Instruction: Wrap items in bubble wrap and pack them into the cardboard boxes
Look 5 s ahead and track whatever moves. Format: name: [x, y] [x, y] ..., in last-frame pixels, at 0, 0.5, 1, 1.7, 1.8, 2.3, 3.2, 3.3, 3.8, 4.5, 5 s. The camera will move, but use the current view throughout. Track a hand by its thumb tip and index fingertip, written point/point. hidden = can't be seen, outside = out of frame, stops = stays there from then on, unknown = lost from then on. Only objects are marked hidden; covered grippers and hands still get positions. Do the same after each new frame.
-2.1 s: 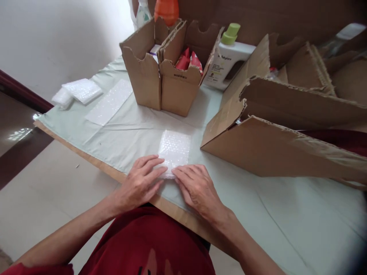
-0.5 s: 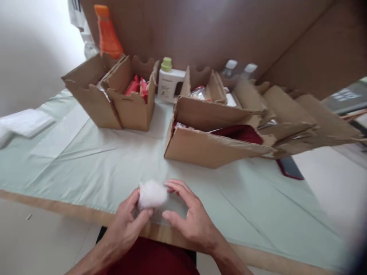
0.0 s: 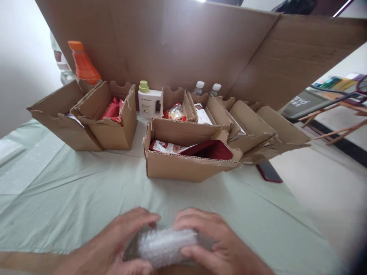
bubble wrap sheet: [166, 247] [224, 144] [187, 160] [135, 151] stops
cardboard box with maroon and white pouch: [190, 153] [193, 157] [191, 157] [189, 152] [189, 152] [132, 192] [115, 170] [111, 167] [113, 160] [135, 141] [144, 117]
left hand: [148, 267]/[157, 221] [157, 170]/[168, 168] [158, 168]/[169, 170] [144, 174]/[138, 143] [149, 175]/[140, 146] [104, 213]/[98, 197] [114, 240]/[88, 211] [117, 238]/[91, 209] [129, 234]/[105, 204] [153, 210]/[147, 181] [155, 167]/[152, 145]
right hand: [182, 251]/[174, 238] [231, 147]/[221, 146] [194, 157]/[190, 155] [253, 171]/[250, 157] [234, 175]/[233, 158] [169, 210]/[171, 185] [152, 158]/[158, 132] [151, 153]/[158, 129] [152, 148]/[154, 126] [158, 155]/[154, 150] [162, 154]/[159, 148]

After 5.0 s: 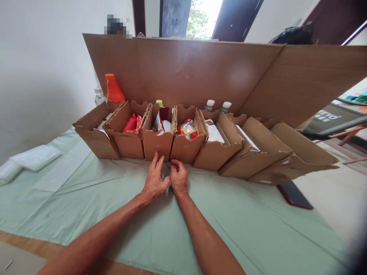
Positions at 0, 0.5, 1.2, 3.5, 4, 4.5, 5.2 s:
bubble wrap sheet: [64, 167] [64, 167] [64, 167] [64, 160] [102, 199] [121, 218] [119, 216]
cardboard box with maroon and white pouch: [159, 133] [162, 118] stops
left hand: [166, 179]/[164, 158] [158, 189]/[162, 171] [100, 212]/[104, 203] [52, 180]/[58, 179] [111, 234]/[115, 236] [106, 271]/[109, 240] [100, 248]/[102, 223]
right hand: [173, 167]/[170, 161] [171, 166]/[169, 164] [129, 141]/[125, 141] unknown

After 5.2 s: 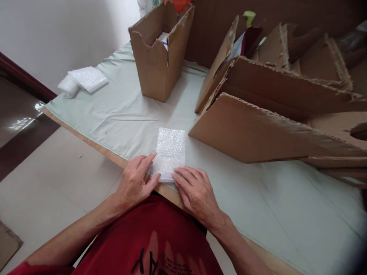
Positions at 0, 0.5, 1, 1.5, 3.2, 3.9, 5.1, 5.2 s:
bubble wrap sheet: [170, 155] [172, 153] [173, 158] [171, 163] [200, 46] stops
cardboard box with red snack packets: [272, 118] [272, 118] [272, 118] [272, 118] [272, 118] [228, 105] [173, 94] [177, 93]
left hand: [155, 172]/[157, 155] [159, 162]/[162, 155] [162, 160]/[165, 155] [163, 166]/[162, 153] [199, 128]/[206, 94] [173, 141]/[164, 120] [168, 165]/[157, 138] [173, 160]/[164, 132]
right hand: [179, 181]/[171, 176] [182, 175]/[176, 169] [184, 171]/[180, 164] [182, 166]/[177, 160] outside [252, 145]/[243, 145] [197, 110]/[201, 92] [199, 117]/[200, 105]

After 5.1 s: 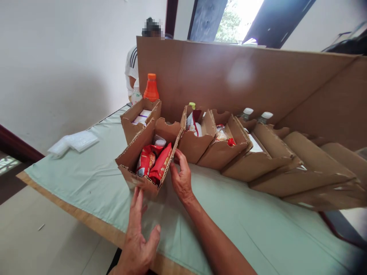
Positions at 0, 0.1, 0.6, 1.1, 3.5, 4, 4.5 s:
bubble wrap sheet: [81, 141] [81, 141] [81, 141] [81, 141] [93, 136] [96, 137] [134, 196]
cardboard box with red snack packets: [151, 157] [155, 154] [166, 130] stops
left hand: [153, 222]/[140, 194] [157, 214]/[146, 187] [173, 186]/[174, 169] [149, 241]/[158, 230] [80, 143]/[78, 138] [88, 131]/[90, 132] [128, 179]/[116, 189]
right hand: [171, 164]/[172, 151] [174, 168]/[173, 158] [177, 169]/[177, 162] [148, 147]/[146, 133] unknown

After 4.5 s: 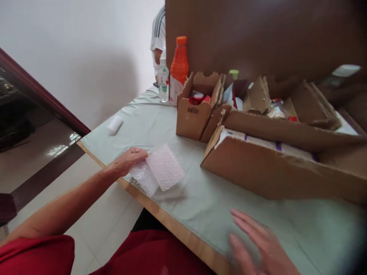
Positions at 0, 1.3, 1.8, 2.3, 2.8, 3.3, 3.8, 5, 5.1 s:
bubble wrap sheet: [158, 170] [197, 212] [269, 267] [231, 233] [221, 219] [220, 218] [220, 218] [227, 230] [225, 228]
left hand: [153, 154]/[143, 161] [172, 194]/[178, 179] [203, 210]/[214, 200] [236, 217]/[236, 200] [218, 208]/[222, 185] [234, 257]/[242, 230] [237, 264]/[241, 230] [207, 210]/[203, 211] [206, 212]/[199, 212]

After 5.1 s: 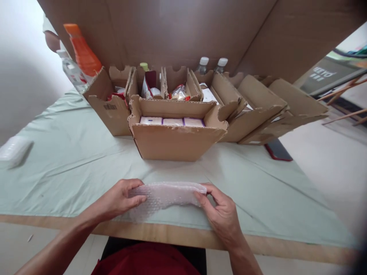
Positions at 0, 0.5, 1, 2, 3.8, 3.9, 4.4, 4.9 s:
bubble wrap sheet: [166, 198] [173, 138] [174, 122] [24, 121] stops
cardboard box with white and purple packs: [175, 131] [175, 131] [175, 131] [175, 131] [56, 135] [59, 131] [80, 100] [80, 100]
left hand: [145, 195]/[142, 199] [115, 135]/[116, 129] [141, 118]/[139, 121] [135, 106]/[136, 110] [83, 173]/[40, 161] [83, 167]/[46, 152] [105, 144]/[106, 135] [91, 142]/[90, 136]
right hand: [196, 191]/[195, 194] [222, 139]/[225, 137] [204, 124]/[211, 123] [229, 101]/[219, 110] [97, 146]/[92, 134] [104, 150]/[97, 140] [111, 150]/[102, 147] [97, 171]/[94, 158]

